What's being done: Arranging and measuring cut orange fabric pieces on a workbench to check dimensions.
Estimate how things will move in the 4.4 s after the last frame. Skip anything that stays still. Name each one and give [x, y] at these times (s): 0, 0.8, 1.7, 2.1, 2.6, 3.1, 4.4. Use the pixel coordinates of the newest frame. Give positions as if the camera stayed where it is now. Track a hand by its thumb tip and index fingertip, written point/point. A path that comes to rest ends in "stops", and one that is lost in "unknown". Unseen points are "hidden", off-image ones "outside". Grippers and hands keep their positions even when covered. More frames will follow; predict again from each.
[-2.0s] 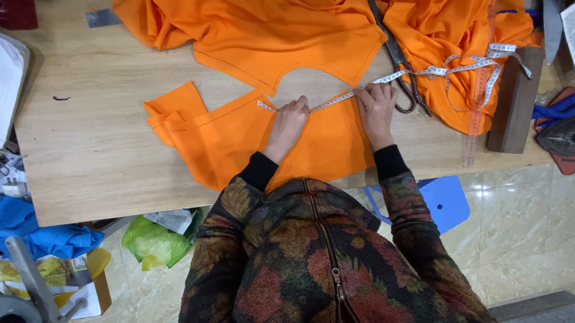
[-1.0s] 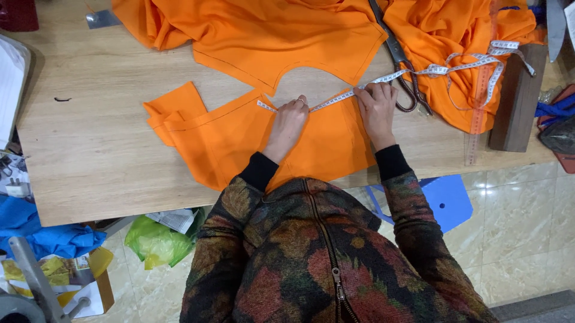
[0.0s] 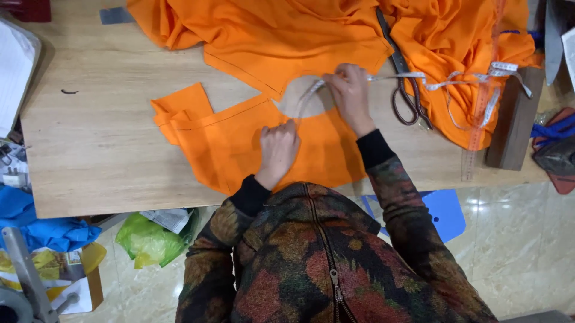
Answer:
white measuring tape: [404, 76] [365, 62] [364, 63] [364, 62] [366, 62] [369, 63] [380, 73]
left hand: [290, 132]/[291, 137] [277, 105]/[279, 106] [276, 112]/[278, 114] [278, 110]/[277, 110] [281, 95]/[279, 98] [279, 95]/[279, 100] [290, 70]/[295, 77]
right hand: [325, 78]/[325, 81] [289, 82]/[288, 84] [287, 88]/[285, 90] [287, 86]/[286, 89] [288, 86]/[285, 85] [301, 73]/[302, 74] [323, 71]/[323, 70]

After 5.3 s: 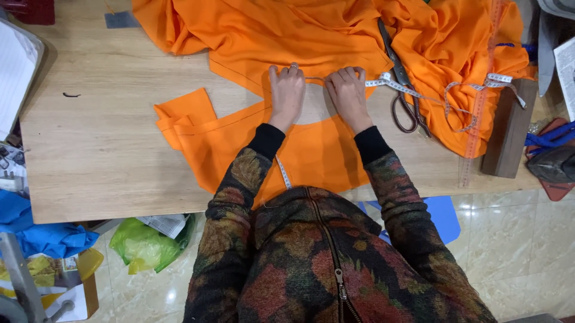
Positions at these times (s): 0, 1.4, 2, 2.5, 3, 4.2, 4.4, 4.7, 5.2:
white measuring tape: [385, 80] [405, 100] [408, 102] [410, 103] [414, 105] [462, 94] [491, 112] [481, 133] [481, 133]
orange fabric bodice piece: [255, 144] [255, 144] [255, 144] [255, 144] [255, 144] [255, 144] [255, 144] [281, 158] [274, 154]
left hand: [292, 75]/[298, 80] [317, 75]/[320, 80] [316, 74]/[319, 78] [315, 75]/[319, 79] [322, 78]/[322, 80] [257, 160]/[242, 148] [248, 165]/[236, 157] [293, 197]/[280, 176] [290, 194]/[285, 165]
right hand: [327, 78]/[329, 81] [362, 100]/[366, 107] [365, 109]/[363, 113] [365, 111]/[363, 114] [365, 112]/[364, 114] [535, 94]/[536, 91] [550, 110]/[559, 112] [356, 147]/[372, 134] [345, 140]/[339, 132]

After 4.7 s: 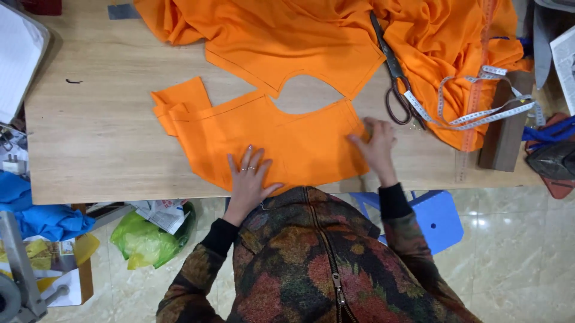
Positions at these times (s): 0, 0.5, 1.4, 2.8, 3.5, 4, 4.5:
orange fabric bodice piece: [270, 139] [260, 132] [249, 118] [216, 136] [216, 136] [240, 103] [246, 105]
orange fabric sleeve piece: [292, 51] [292, 51] [292, 51] [307, 115] [270, 143] [266, 142] [286, 143]
left hand: [283, 181]/[270, 160] [282, 181]/[276, 150] [120, 154]/[122, 141] [265, 91]/[275, 77] [94, 143]/[113, 119] [168, 152]/[139, 147] [239, 141]/[236, 125]
right hand: [349, 135]/[365, 123] [331, 118]/[326, 111] [397, 117]/[400, 103] [438, 172]/[436, 165] [385, 139]/[386, 132] [354, 140]/[371, 130] [316, 134]/[317, 115]

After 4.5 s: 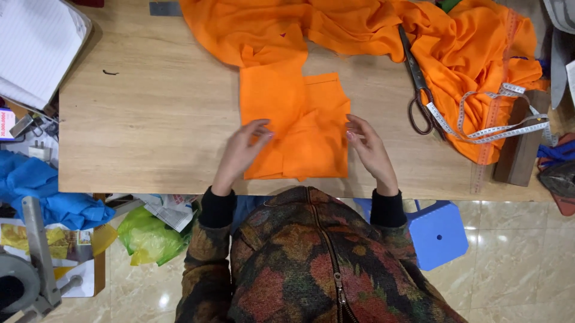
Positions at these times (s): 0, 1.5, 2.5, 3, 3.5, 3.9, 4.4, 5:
orange fabric bodice piece: [283, 103] [278, 103] [223, 101] stops
orange fabric sleeve piece: [310, 144] [327, 143] [328, 140] [324, 137] [315, 140] [280, 143] [275, 143] [269, 122]
left hand: [272, 138]/[269, 122] [268, 149]/[269, 148] [216, 137]/[196, 118] [281, 167]/[270, 143] [226, 139]/[224, 139] [192, 148]/[154, 155] [201, 132]/[196, 126] [155, 130]/[163, 131]
right hand: [347, 135]/[348, 117] [302, 162]/[313, 130] [416, 146]/[403, 131] [399, 137]/[410, 137] [408, 140]/[413, 135] [388, 141]/[423, 133] [334, 133]/[338, 122] [441, 131]/[439, 125]

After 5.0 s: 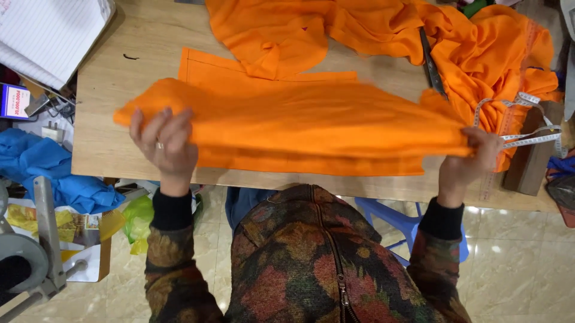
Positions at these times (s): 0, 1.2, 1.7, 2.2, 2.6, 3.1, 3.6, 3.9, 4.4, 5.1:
orange fabric sleeve piece: [301, 117] [300, 134] [286, 131] [281, 131] [341, 129] [364, 131] [401, 161] [347, 166] [434, 173] [253, 155]
left hand: [182, 119]/[189, 121] [188, 91]/[186, 89] [191, 101]/[171, 90] [185, 124]/[170, 107] [297, 145]/[308, 132] [322, 159]/[322, 150] [328, 166]/[330, 157] [360, 190]/[360, 159] [304, 163]/[308, 149] [202, 123]/[191, 116]
right hand: [462, 137]/[461, 130] [411, 120]/[416, 113] [330, 89]/[332, 74] [325, 49]/[331, 24] [286, 151]/[280, 136] [322, 166]/[313, 122] [423, 176]/[427, 156] [351, 161]/[348, 155] [380, 139]/[379, 139] [330, 147]/[344, 158]

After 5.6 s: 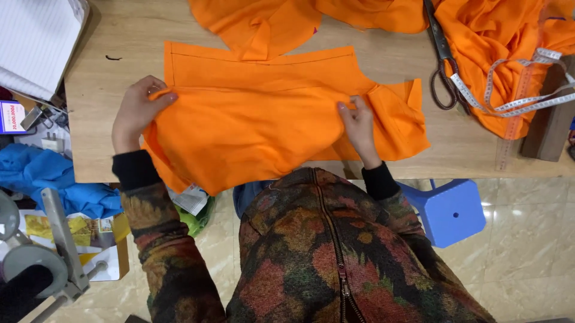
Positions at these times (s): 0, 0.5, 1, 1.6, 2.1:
left hand: [176, 98]/[168, 91] [181, 110]/[168, 96] [196, 103]/[180, 86] [207, 116]/[188, 97] [281, 141]/[274, 115]
right hand: [340, 105]/[343, 104] [330, 110]/[338, 92] [326, 93]/[330, 72] [326, 91]/[331, 75] [305, 106]/[304, 89]

